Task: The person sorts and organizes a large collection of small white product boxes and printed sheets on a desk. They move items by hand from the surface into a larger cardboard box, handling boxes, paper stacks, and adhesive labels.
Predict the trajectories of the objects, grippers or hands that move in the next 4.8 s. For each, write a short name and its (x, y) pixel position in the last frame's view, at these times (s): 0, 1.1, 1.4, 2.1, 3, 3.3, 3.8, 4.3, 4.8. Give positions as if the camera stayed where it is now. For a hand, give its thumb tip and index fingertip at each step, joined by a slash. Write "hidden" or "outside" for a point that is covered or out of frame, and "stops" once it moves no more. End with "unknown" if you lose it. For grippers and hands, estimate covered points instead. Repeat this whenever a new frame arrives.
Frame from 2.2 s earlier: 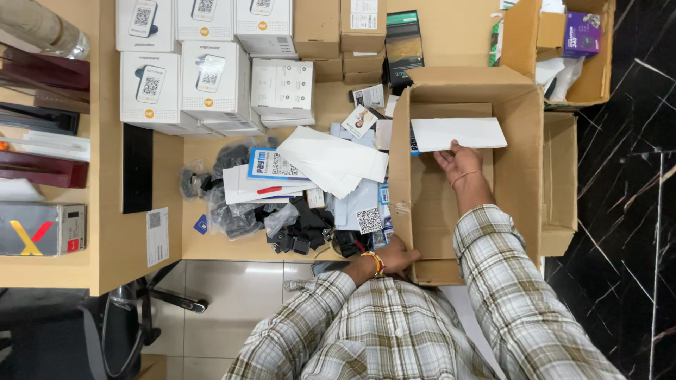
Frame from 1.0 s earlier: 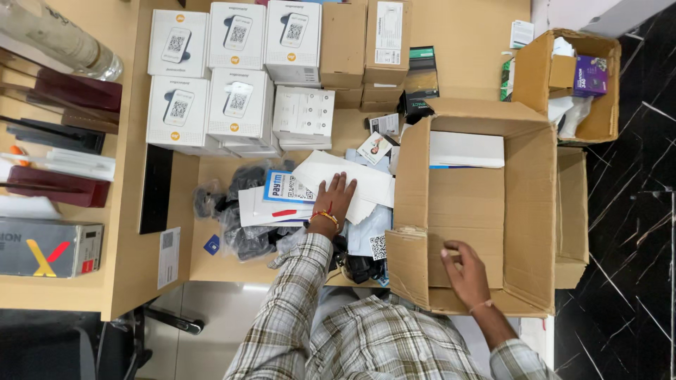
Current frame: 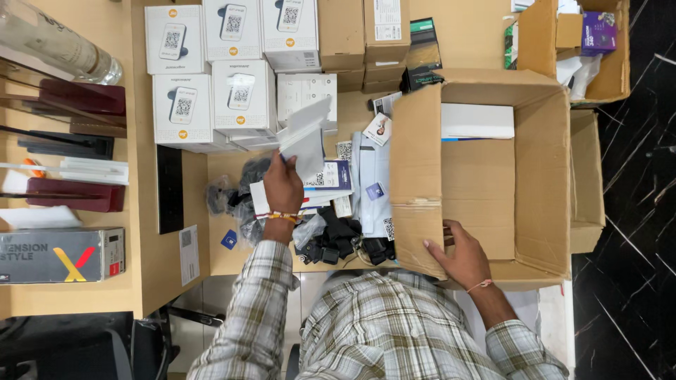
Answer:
thick stack of white cards with blue edges: (304, 135) (382, 290) (393, 287) (469, 379) (494, 328) (483, 277) (577, 160) (493, 126) (483, 135)
left hand: (293, 160)/(289, 154) (335, 269)/(376, 226) (395, 269)/(359, 215) (413, 306)/(465, 278) (455, 287)/(439, 237) (444, 274)/(416, 217) (424, 256)/(404, 225) (396, 267)/(379, 245) (385, 258)/(370, 239)
right hand: (426, 242)/(442, 224) (389, 342)/(400, 254) (379, 350)/(395, 249) (413, 270)/(404, 214) (430, 226)/(454, 173) (429, 254)/(431, 229) (540, 158)/(571, 147) (482, 129)/(491, 123) (467, 136)/(464, 131)

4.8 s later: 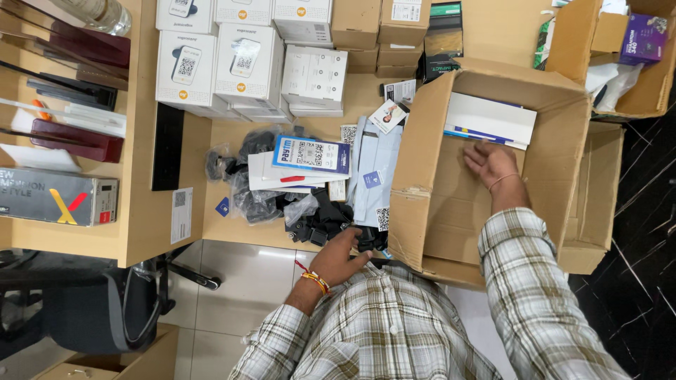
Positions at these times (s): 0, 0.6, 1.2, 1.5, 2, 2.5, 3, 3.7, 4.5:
stack of Paytm QR cards: (304, 161) (308, 166) (310, 145) (363, 217) (397, 237) (389, 240) (382, 249) (386, 252) (310, 242)
single white card: hidden hidden hidden hidden hidden hidden hidden (422, 228) (509, 208)
left hand: (369, 254)/(358, 232) (305, 191)/(312, 157) (311, 173)/(304, 162) (355, 243)/(371, 226) (378, 259)/(391, 232) (397, 308)/(398, 243) (376, 322)/(409, 267) (353, 324)/(408, 277) (298, 292)/(346, 245)
right hand: (481, 144)/(480, 139) (461, 236)/(459, 230) (460, 236)/(462, 231) (382, 288)/(391, 211) (413, 267)/(379, 218) (376, 278)/(416, 205) (422, 213)/(410, 190) (444, 203)/(432, 190) (471, 243)/(481, 225)

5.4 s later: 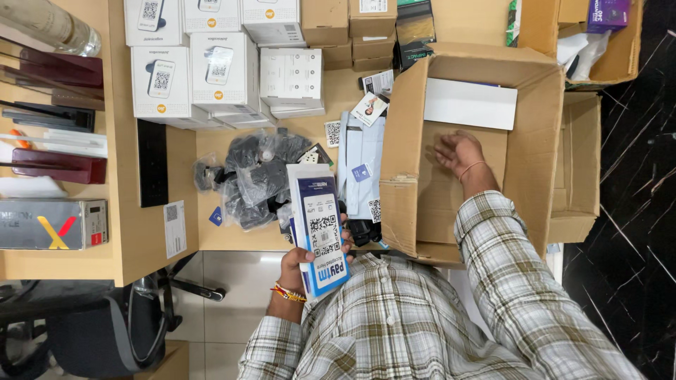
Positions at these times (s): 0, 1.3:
stack of Paytm QR cards: (319, 230) (509, 139)
left hand: (310, 261)/(343, 216) (415, 266)/(439, 234)
right hand: (451, 137)/(455, 130) (499, 146)/(503, 136)

